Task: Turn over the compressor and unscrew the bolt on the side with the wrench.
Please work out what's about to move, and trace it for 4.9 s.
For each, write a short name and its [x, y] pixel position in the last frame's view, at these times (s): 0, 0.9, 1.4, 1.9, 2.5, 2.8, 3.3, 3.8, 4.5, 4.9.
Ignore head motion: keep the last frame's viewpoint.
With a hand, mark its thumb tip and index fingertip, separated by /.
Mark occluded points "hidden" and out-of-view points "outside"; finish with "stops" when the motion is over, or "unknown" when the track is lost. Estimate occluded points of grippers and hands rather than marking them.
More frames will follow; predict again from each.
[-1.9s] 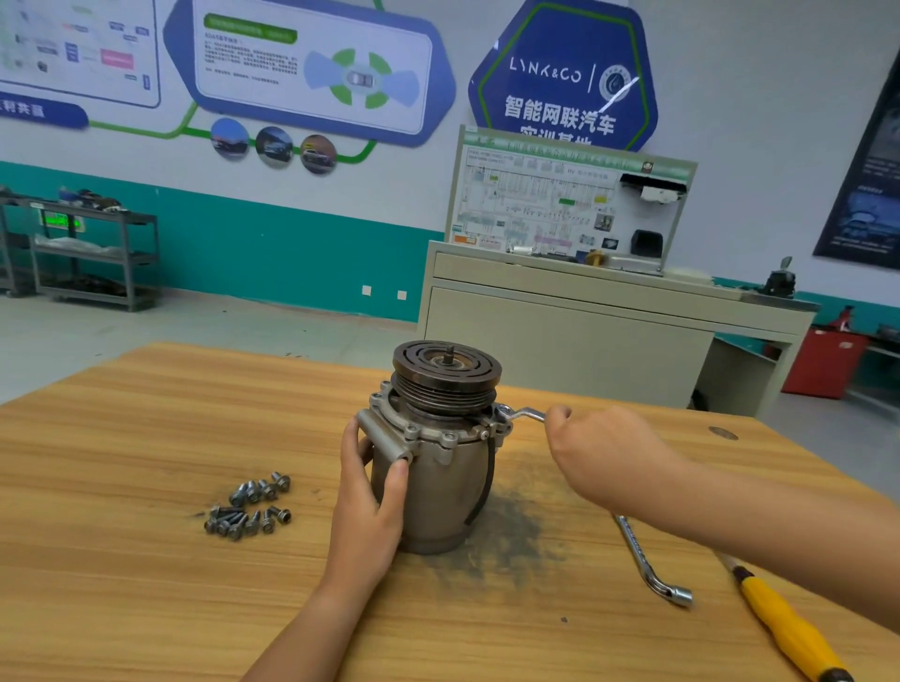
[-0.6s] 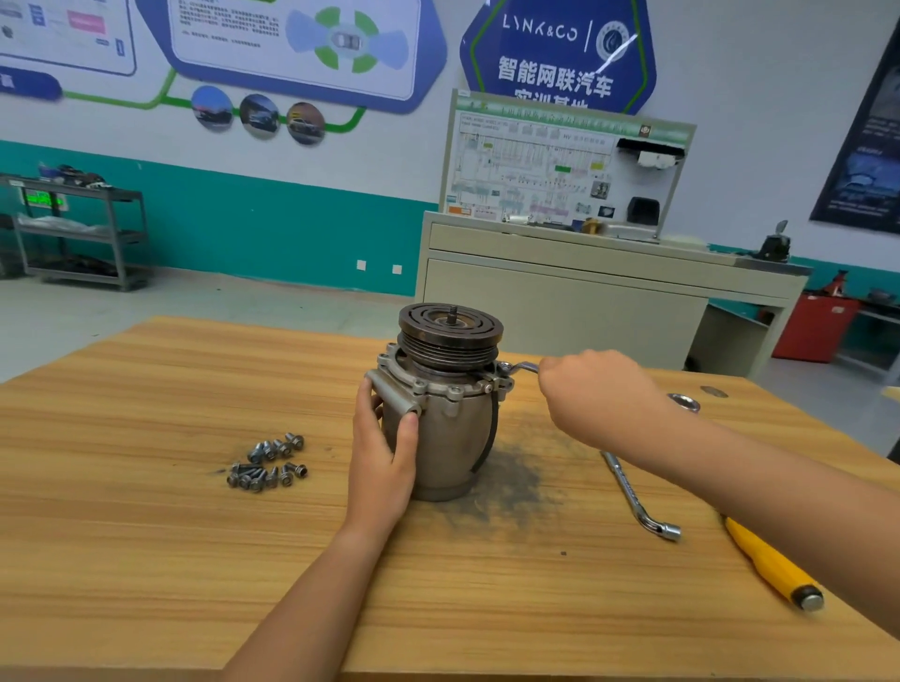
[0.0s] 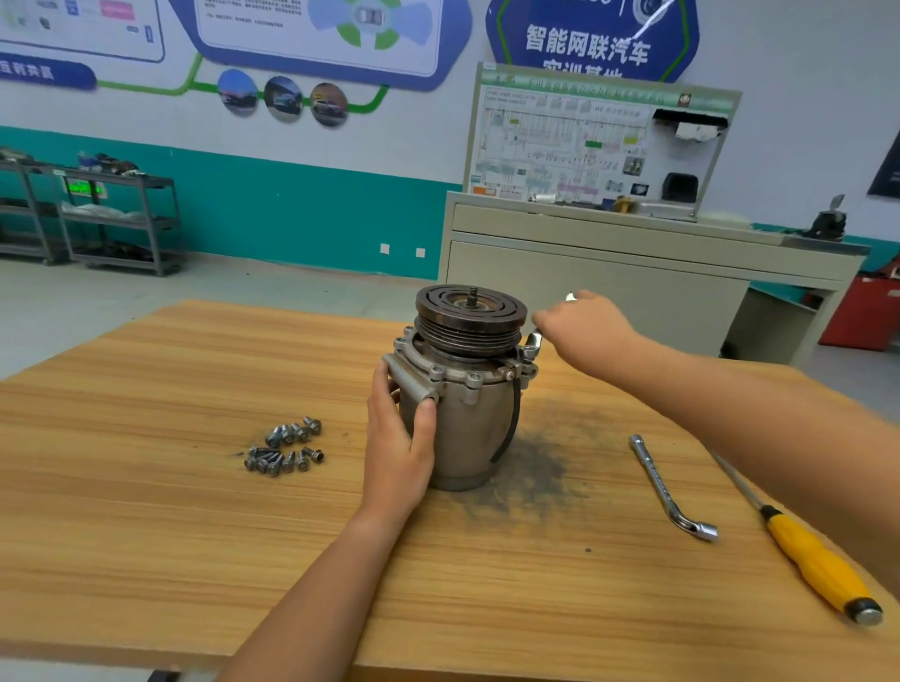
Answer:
offset ring wrench: [548, 323] [557, 353] [607, 338] [593, 266] [563, 354] [558, 352] [528, 316] [582, 368] [575, 323] [589, 326]
right hand: [561, 325]/[547, 324] [595, 358]/[584, 354] [590, 338]/[584, 341] [590, 279]/[589, 274] [569, 361]/[576, 360] [576, 360]/[587, 361] [537, 321]/[510, 302] [574, 362]/[574, 364] [573, 331]/[556, 325] [595, 333]/[597, 331]

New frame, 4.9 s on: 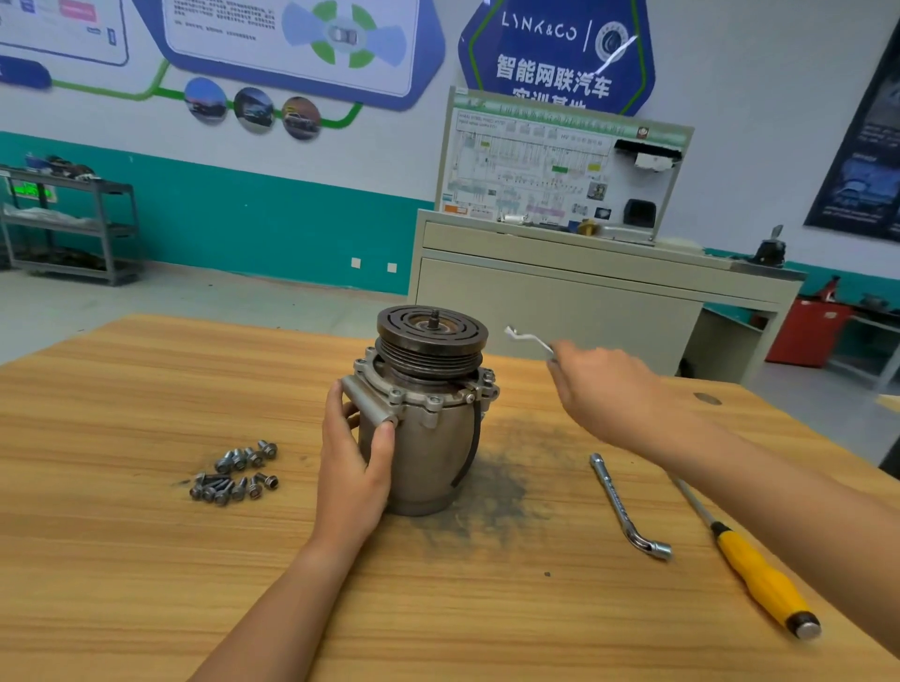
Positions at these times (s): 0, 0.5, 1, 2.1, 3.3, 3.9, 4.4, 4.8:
grey metal compressor housing: [422, 449] [423, 448] [425, 449] [446, 461] stops
compressor pulley and cover assembly: [430, 349] [430, 349] [430, 349] [459, 360] [499, 374] stops
offset ring wrench: [548, 349] [517, 369] [567, 437] [540, 515] stops
L-shaped socket wrench: [619, 509] [619, 509] hidden hidden [554, 382] [534, 393] [532, 287] [521, 307]
left hand: [389, 420]/[340, 371] [388, 420]/[341, 370] [393, 405]/[333, 364] [378, 376]/[395, 357] [378, 325]/[377, 294] [388, 272]/[411, 264] [533, 323]/[529, 347] [527, 342]/[526, 343]
right hand: [553, 356]/[555, 354] [536, 372]/[539, 379] [559, 409]/[554, 389] [580, 410]/[560, 429] [535, 373]/[571, 367] [560, 326]/[548, 343] [575, 227]/[580, 161] [512, 253]/[514, 270]

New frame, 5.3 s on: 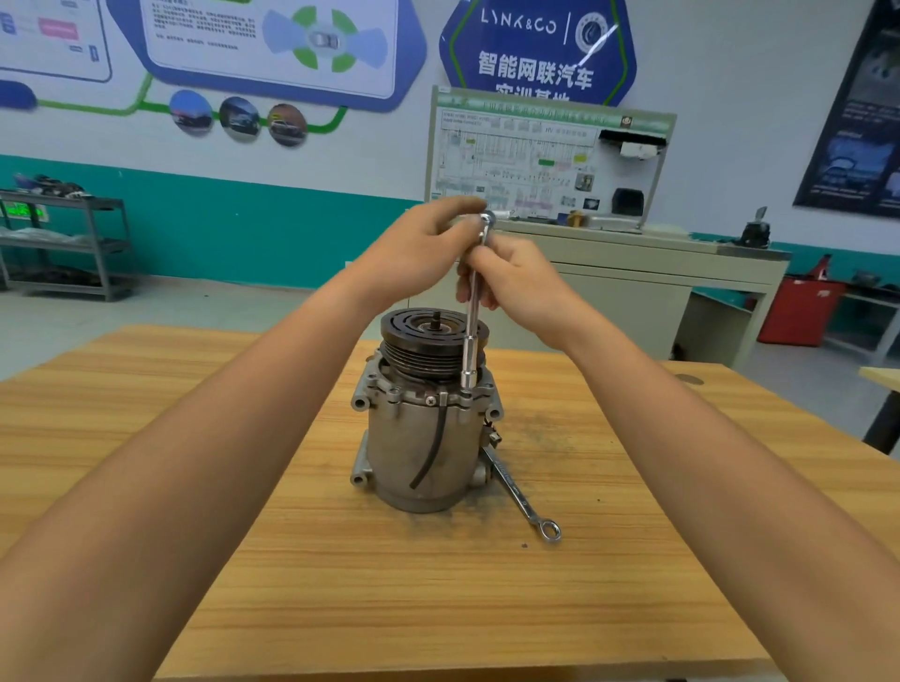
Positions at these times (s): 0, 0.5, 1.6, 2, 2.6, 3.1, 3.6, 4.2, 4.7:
L-shaped socket wrench: [474, 302] [481, 335] [476, 297] [481, 296] [482, 297] [482, 299] [492, 299] stops
left hand: [475, 211]/[486, 190] [524, 226]/[538, 239] [490, 256]/[482, 271] [475, 282]/[496, 282] [489, 280]/[504, 281] [500, 286]/[493, 297] [507, 299]/[505, 300] [492, 303]/[509, 289] [479, 297]/[504, 273]
right hand: [469, 255]/[462, 274] [481, 295]/[477, 303] [457, 295]/[459, 296] [461, 293]/[457, 301] [457, 306]/[446, 303] [451, 321]/[464, 328] [451, 333]/[455, 334] [455, 330]/[452, 326] [462, 331]/[462, 335]

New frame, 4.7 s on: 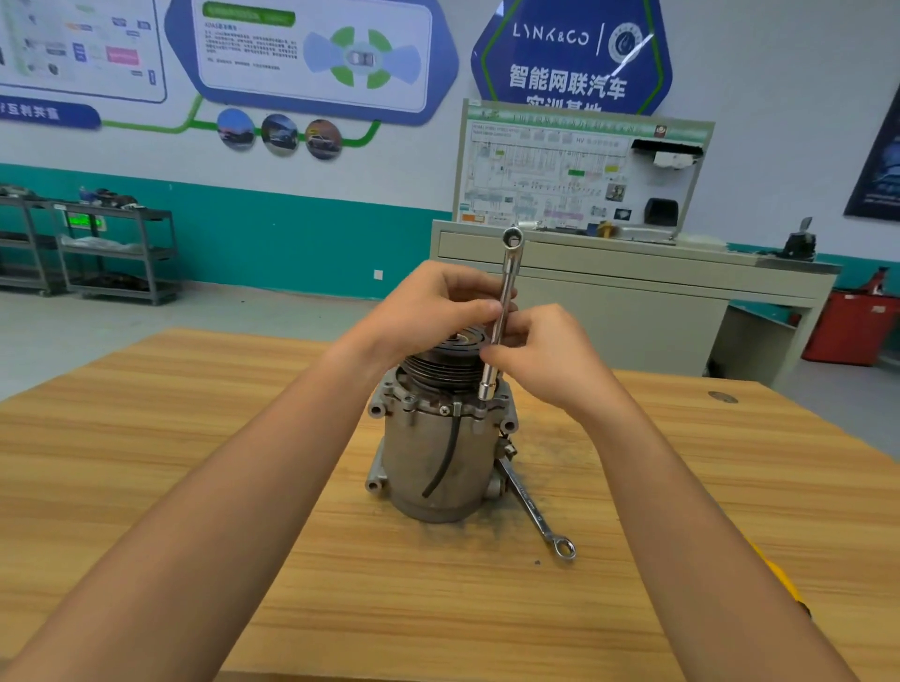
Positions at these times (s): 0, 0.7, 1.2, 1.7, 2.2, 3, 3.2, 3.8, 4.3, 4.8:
L-shaped socket wrench: [501, 315] [596, 339] [590, 485] [597, 487] [625, 501] stops
yellow-handled screwdriver: [778, 574] [778, 574] [778, 574] [778, 574] [805, 584] [627, 676] [597, 654] [504, 512] [546, 580] [395, 625]
left hand: [495, 309]/[520, 286] [496, 401]/[493, 391] [385, 335]/[383, 334] [271, 498]/[270, 492] [355, 498]/[338, 425] [361, 399]/[383, 407] [380, 404]/[408, 427] [382, 414]/[406, 434] [380, 420]/[397, 440] [374, 424]/[392, 449]
right hand: [478, 342]/[477, 346] [578, 338]/[571, 343] [589, 477]/[590, 482] [602, 481]/[605, 483] [687, 513]/[720, 516] [627, 588]/[621, 622] [627, 586]/[623, 610] [599, 527]/[600, 460] [586, 558]/[593, 479] [470, 587]/[535, 522]

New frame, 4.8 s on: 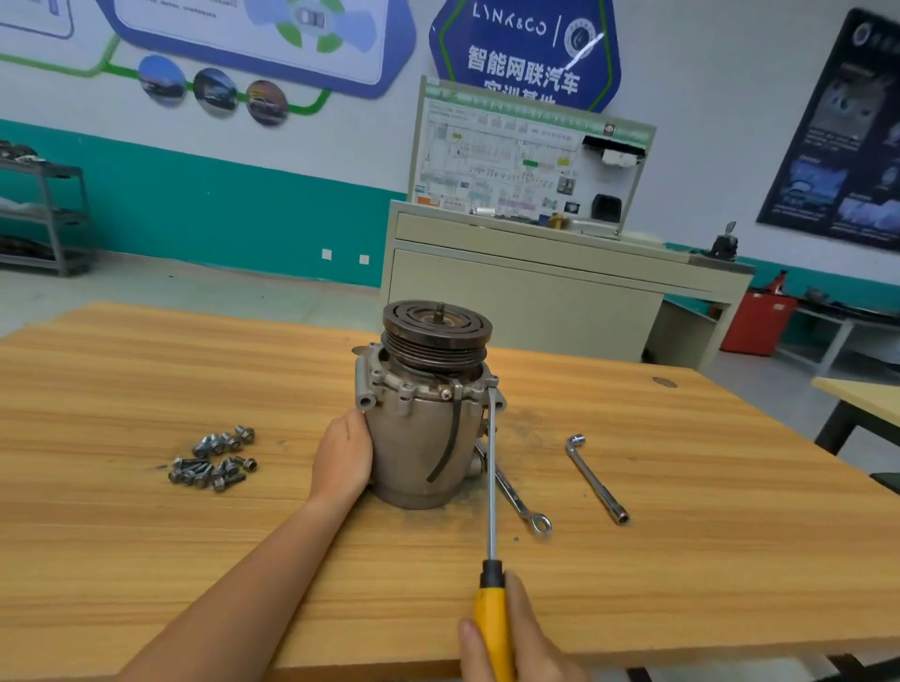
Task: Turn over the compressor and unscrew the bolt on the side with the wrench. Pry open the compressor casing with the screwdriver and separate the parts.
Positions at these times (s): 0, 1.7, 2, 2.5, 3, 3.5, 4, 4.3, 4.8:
grey metal compressor housing: [426, 444] [427, 445] [425, 445] [475, 461] [499, 439] stops
compressor pulley and cover assembly: [436, 343] [436, 343] [436, 343] [490, 357] [515, 355] [528, 326] [486, 299] [379, 359] [303, 464]
yellow-handled screwdriver: [492, 605] hidden hidden [657, 513] hidden hidden hidden [637, 487] [637, 487]
left hand: [348, 407]/[368, 433] [352, 405]/[374, 432] [350, 403]/[376, 433] [420, 425]/[435, 434] [493, 377]/[460, 301] [520, 358]/[515, 288] [482, 320]/[464, 268] [347, 383]/[354, 328] [289, 486]/[307, 430]

